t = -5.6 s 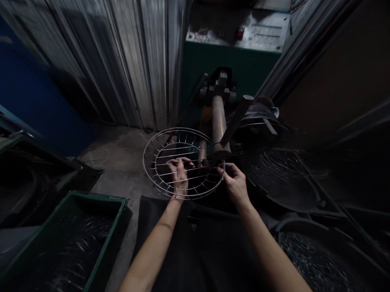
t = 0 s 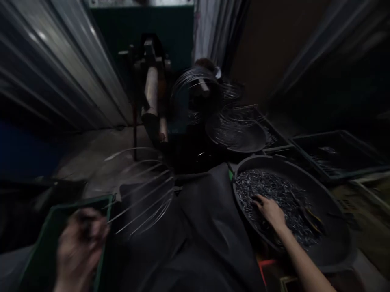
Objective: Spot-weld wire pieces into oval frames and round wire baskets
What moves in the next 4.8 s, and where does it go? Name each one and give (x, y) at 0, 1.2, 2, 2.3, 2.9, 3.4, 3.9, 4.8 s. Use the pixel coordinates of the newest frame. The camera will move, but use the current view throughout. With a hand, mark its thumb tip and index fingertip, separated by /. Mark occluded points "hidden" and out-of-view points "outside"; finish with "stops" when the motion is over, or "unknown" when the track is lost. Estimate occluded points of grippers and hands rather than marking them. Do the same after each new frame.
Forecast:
round wire basket frame: (134, 191) (180, 186) (164, 164) (165, 160) (164, 155) (163, 153) (169, 162) (170, 170)
left hand: (85, 216)/(102, 215) (171, 192)/(168, 173) (156, 172)/(151, 157) (158, 168)/(152, 154) (158, 163)/(152, 150) (155, 162)/(147, 146) (155, 171)/(149, 157) (160, 175)/(164, 158)
right hand: (258, 202)/(256, 199) (192, 190)/(192, 184) (171, 167)/(161, 166) (172, 162)/(163, 161) (172, 158)/(159, 158) (171, 157)/(161, 157) (240, 199)/(246, 204) (181, 171)/(177, 168)

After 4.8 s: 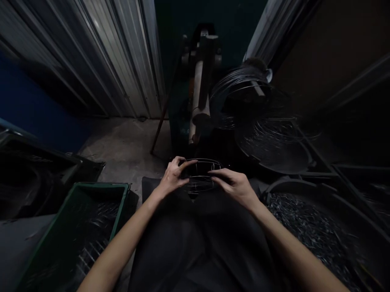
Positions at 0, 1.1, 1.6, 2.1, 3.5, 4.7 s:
round wire basket frame: (201, 175) (199, 164) (199, 162) (198, 155) (190, 168) (199, 167)
left hand: (186, 177)/(196, 160) (188, 170)/(189, 152) (187, 166)/(189, 149) (185, 159)/(188, 144) (180, 171)/(173, 155) (187, 169)/(188, 154)
right hand: (216, 180)/(211, 175) (207, 166)/(196, 164) (206, 162)/(197, 160) (204, 158)/(194, 155) (303, 227)/(303, 225) (207, 168)/(197, 165)

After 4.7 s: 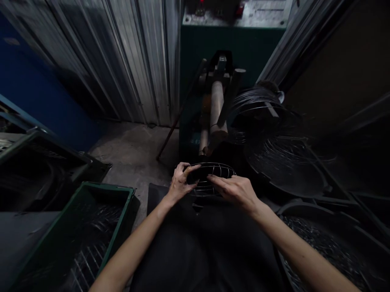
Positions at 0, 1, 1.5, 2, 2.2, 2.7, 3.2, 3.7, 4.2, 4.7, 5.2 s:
round wire basket frame: (209, 179) (207, 173) (207, 169) (207, 167) (206, 166) (207, 167) (207, 166) (207, 166) (204, 167) (209, 180) (203, 181)
left hand: (196, 180)/(198, 165) (195, 175)/(198, 161) (195, 171)/(198, 157) (195, 169)/(198, 155) (194, 168)/(198, 155) (194, 168)/(198, 154) (194, 167)/(197, 155) (194, 167)/(197, 155) (192, 170)/(188, 151) (192, 185)/(191, 166) (192, 186)/(191, 168)
right hand: (218, 181)/(208, 177) (214, 176)/(206, 174) (213, 172)/(206, 169) (212, 169)/(204, 166) (212, 169)/(206, 167) (210, 168)/(204, 163) (211, 168)/(205, 165) (212, 168)/(205, 164) (238, 190)/(234, 180) unknown

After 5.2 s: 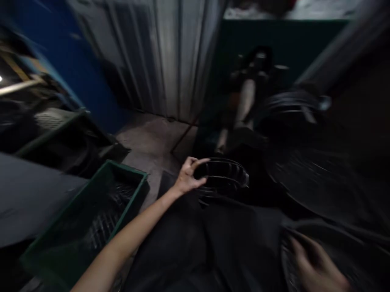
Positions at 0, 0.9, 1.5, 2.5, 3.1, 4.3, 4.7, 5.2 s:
round wire basket frame: (220, 177) (226, 177) (229, 173) (227, 165) (224, 163) (228, 180) (226, 180) (228, 175)
left hand: (207, 180)/(210, 162) (213, 177)/(219, 161) (214, 173)/(218, 157) (213, 166)/(219, 151) (206, 168)/(201, 146) (217, 180)/(222, 167) (216, 182)/(223, 168) (215, 175)/(222, 162)
right hand: (281, 239)/(279, 234) (234, 179)/(224, 174) (234, 176)/(223, 170) (232, 168)/(223, 164) (299, 227)/(300, 222) (247, 201)/(242, 196) (228, 184)/(222, 177) (232, 179)/(225, 175)

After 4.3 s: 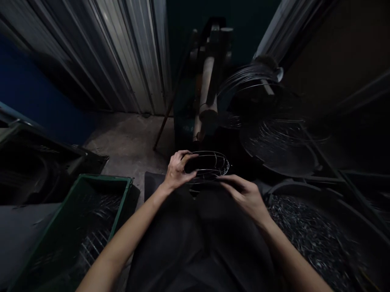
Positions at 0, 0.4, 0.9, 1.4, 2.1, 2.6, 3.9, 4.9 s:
round wire basket frame: (205, 168) (203, 168) (203, 163) (204, 157) (200, 153) (205, 161) (200, 165) (200, 164)
left hand: (196, 170)/(197, 156) (195, 172)/(198, 157) (193, 166)/(196, 151) (193, 160)/(195, 146) (186, 158)/(186, 138) (189, 166)/(189, 150) (189, 168)/(190, 153) (189, 168)/(189, 146)
right hand: (224, 184)/(219, 180) (205, 172)/(199, 166) (208, 166)/(201, 163) (208, 159)/(200, 158) (206, 158)/(201, 153) (274, 240)/(278, 244) (246, 202)/(243, 200) (206, 165)/(199, 162)

